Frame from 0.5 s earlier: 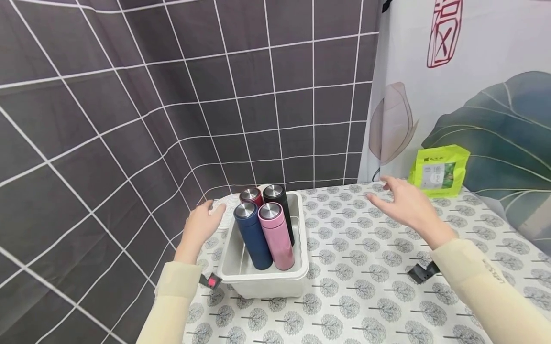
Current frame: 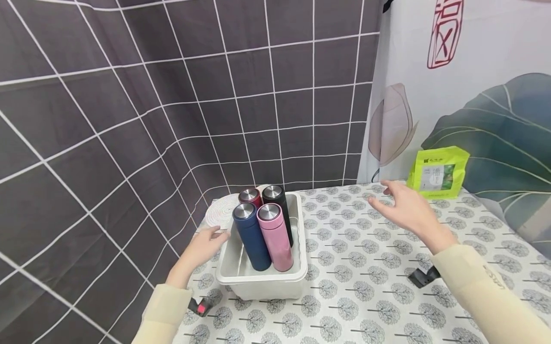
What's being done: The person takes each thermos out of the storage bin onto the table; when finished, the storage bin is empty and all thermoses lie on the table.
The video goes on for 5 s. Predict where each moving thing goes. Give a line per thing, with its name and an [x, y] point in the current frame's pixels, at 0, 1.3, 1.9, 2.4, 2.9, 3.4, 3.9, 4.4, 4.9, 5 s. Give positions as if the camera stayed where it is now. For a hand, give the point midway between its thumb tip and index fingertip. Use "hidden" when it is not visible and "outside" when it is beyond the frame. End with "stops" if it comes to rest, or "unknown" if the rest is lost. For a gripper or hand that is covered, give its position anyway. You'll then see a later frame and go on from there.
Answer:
left hand: [226, 229] [229, 250] stops
right hand: [381, 190] [373, 199] [348, 195] [315, 192] [299, 196] [292, 201] [285, 204] [281, 200] [279, 205] [279, 205]

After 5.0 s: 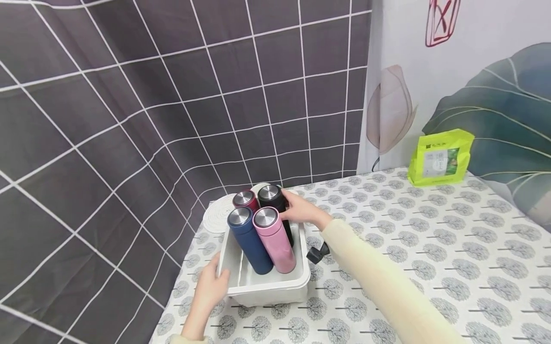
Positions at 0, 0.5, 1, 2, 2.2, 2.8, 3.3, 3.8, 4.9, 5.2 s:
black thermos: [278, 205] [279, 203] [280, 197] [290, 168] [297, 169] [313, 169] [318, 184] [319, 191] [324, 199] [323, 199]
right hand: [277, 206] [277, 201] [281, 188] [298, 154] [304, 154] [322, 156] [326, 171] [327, 179] [331, 188] [330, 189]

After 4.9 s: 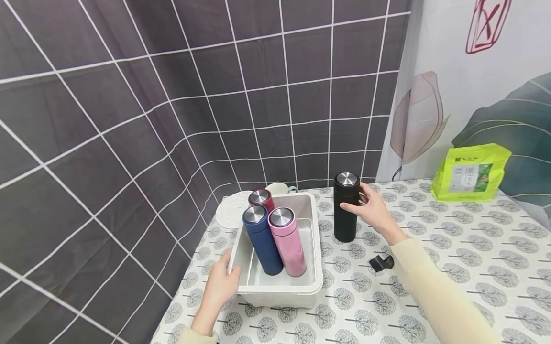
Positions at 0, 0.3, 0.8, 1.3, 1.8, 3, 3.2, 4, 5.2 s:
right hand: [350, 194] [349, 195] [355, 192] [361, 185] [354, 181] [309, 215] [304, 219] [288, 229] [284, 233]

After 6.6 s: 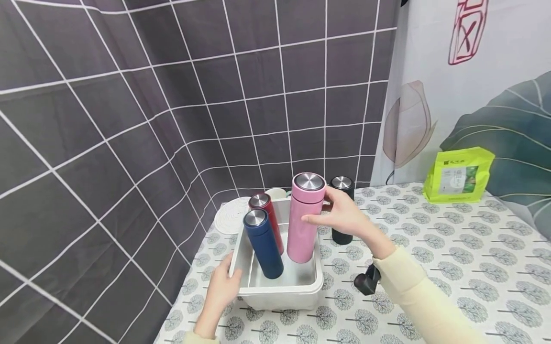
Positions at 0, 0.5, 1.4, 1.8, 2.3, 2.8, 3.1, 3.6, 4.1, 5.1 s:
pink thermos: [304, 219] [319, 205] [353, 203] [360, 205] [369, 204] [370, 206] [369, 207] [371, 208] [376, 209] [378, 209]
right hand: [309, 207] [326, 193] [360, 193] [367, 196] [376, 196] [376, 197] [373, 199] [375, 198] [379, 200] [382, 197]

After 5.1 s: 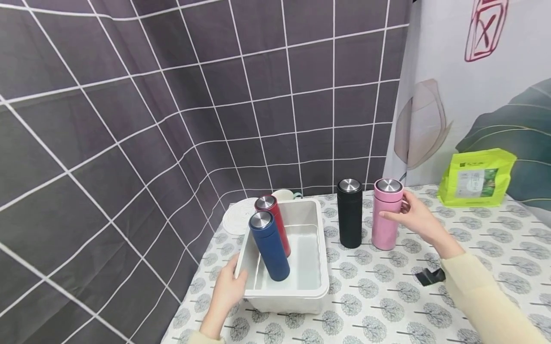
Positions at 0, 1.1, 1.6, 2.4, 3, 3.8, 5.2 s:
right hand: [392, 201] [397, 183] [377, 188] [331, 207] [304, 219] [280, 230] [269, 240]

